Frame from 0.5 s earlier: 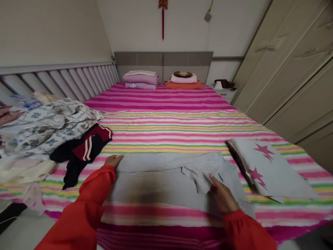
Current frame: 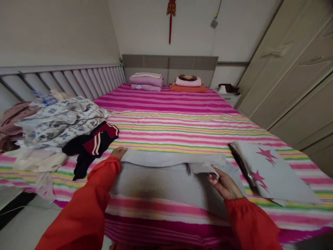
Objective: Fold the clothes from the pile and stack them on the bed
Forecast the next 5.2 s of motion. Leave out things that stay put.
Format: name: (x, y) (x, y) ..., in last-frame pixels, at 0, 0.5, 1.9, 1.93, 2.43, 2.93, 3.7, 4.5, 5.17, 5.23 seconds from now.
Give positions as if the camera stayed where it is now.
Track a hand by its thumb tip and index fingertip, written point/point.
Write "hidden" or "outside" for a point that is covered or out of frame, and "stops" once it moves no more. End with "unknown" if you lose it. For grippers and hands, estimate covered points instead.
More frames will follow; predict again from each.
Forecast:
light gray ribbed shirt: (174, 179) (172, 179) (176, 178) (176, 178) (176, 178) (175, 177) (176, 177) (175, 178) (180, 183) (180, 183)
left hand: (127, 148)/(126, 151) (128, 151)/(126, 153) (195, 172)/(191, 172) (194, 172)/(191, 172) (191, 167)/(192, 171) (190, 171)/(190, 171) (193, 176)/(188, 173) (191, 174)/(188, 174) (171, 172)/(171, 176) (164, 169)/(164, 173)
right hand: (208, 165)/(212, 168) (210, 179)/(216, 180) (201, 176)/(203, 174) (201, 177)/(203, 173) (197, 175)/(200, 177) (203, 173)/(204, 176) (217, 197)/(217, 182) (214, 182)/(219, 185) (199, 183)/(202, 168) (193, 184)/(195, 167)

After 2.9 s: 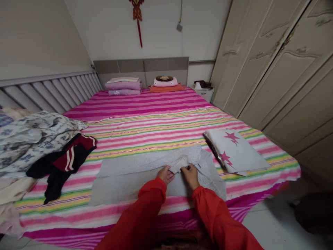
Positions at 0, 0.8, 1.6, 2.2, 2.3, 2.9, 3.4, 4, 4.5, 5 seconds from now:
left hand: (171, 165)/(171, 166) (173, 170)/(169, 168) (172, 168)/(170, 169) (153, 171)/(153, 175) (146, 170)/(146, 173) (106, 165)/(106, 167) (156, 164)/(156, 157) (159, 165)/(157, 156) stops
right hand: (181, 164)/(183, 167) (194, 183)/(194, 170) (190, 170)/(195, 172) (177, 175)/(179, 160) (173, 176)/(173, 161) (173, 181)/(167, 173) (160, 165)/(160, 157) (197, 149)/(201, 146) (177, 155)/(179, 145) (189, 157)/(192, 151)

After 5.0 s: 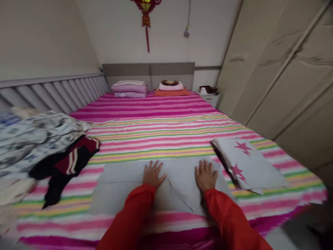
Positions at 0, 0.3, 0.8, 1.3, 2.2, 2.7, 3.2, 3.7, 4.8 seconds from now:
light gray ribbed shirt: (161, 186) (165, 188) (167, 188) (166, 190) (161, 186) (164, 185) (145, 186) (140, 189) (140, 186)
left hand: (164, 174)/(162, 164) (170, 175)/(169, 165) (119, 174)/(119, 165) (97, 179)/(94, 177) (186, 188)/(185, 174) (191, 176)/(186, 168) unknown
right hand: (195, 166)/(198, 160) (185, 172)/(190, 164) (186, 172)/(191, 164) (186, 172)/(190, 164) (217, 184)/(219, 182) (218, 185)/(209, 176) (169, 190)/(164, 168) (167, 181)/(164, 174) (175, 171)/(174, 163)

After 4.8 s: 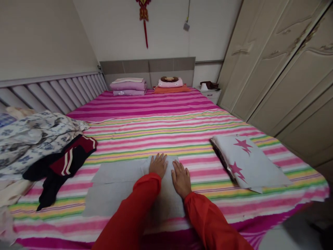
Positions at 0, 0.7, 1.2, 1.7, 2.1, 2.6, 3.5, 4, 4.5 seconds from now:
light gray ribbed shirt: (137, 186) (139, 185) (137, 185) (137, 187) (136, 186) (135, 187) (135, 184) (143, 189) (144, 191)
left hand: (166, 161)/(166, 155) (190, 204)/(191, 192) (185, 220)/(189, 208) (177, 208)/(181, 203) (179, 173)/(181, 165) (175, 162)/(174, 155) (162, 166)/(162, 158) (147, 175)/(149, 168) (100, 177)/(96, 183)
right hand: (173, 171)/(172, 162) (173, 166)/(170, 159) (167, 162)/(168, 155) (174, 171)/(175, 161) (172, 193)/(175, 179) (175, 202)/(173, 187) (168, 167)/(167, 160) (174, 172)/(179, 162) (174, 174)/(178, 164)

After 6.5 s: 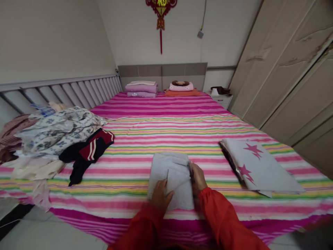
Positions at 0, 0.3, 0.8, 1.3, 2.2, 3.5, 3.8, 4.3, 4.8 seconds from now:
left hand: (171, 193)/(168, 180) (173, 191)/(173, 183) (187, 206)/(192, 197) (163, 160)/(163, 155) (171, 172)/(173, 163) (155, 196)/(161, 186) (157, 197)/(161, 187) (160, 198)/(167, 186) (159, 196)/(167, 188)

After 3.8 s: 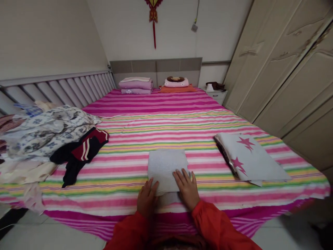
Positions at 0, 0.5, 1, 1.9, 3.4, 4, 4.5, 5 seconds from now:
light gray ribbed shirt: (169, 174) (168, 174) (168, 174) (168, 174) (168, 175) (170, 165) (173, 155) (173, 156)
left hand: (154, 193)/(158, 182) (157, 193)/(163, 182) (156, 192)/(164, 184) (159, 177)/(158, 167) (157, 168)/(149, 160) (161, 158)/(156, 151) (165, 154)/(164, 146) (170, 154)/(172, 148)
right hand: (181, 185)/(172, 172) (185, 189)/(180, 173) (182, 185)/(173, 174) (174, 182)/(171, 171) (178, 162)/(183, 154) (179, 159)/(182, 147) (176, 152)/(176, 144) (183, 153)/(184, 147)

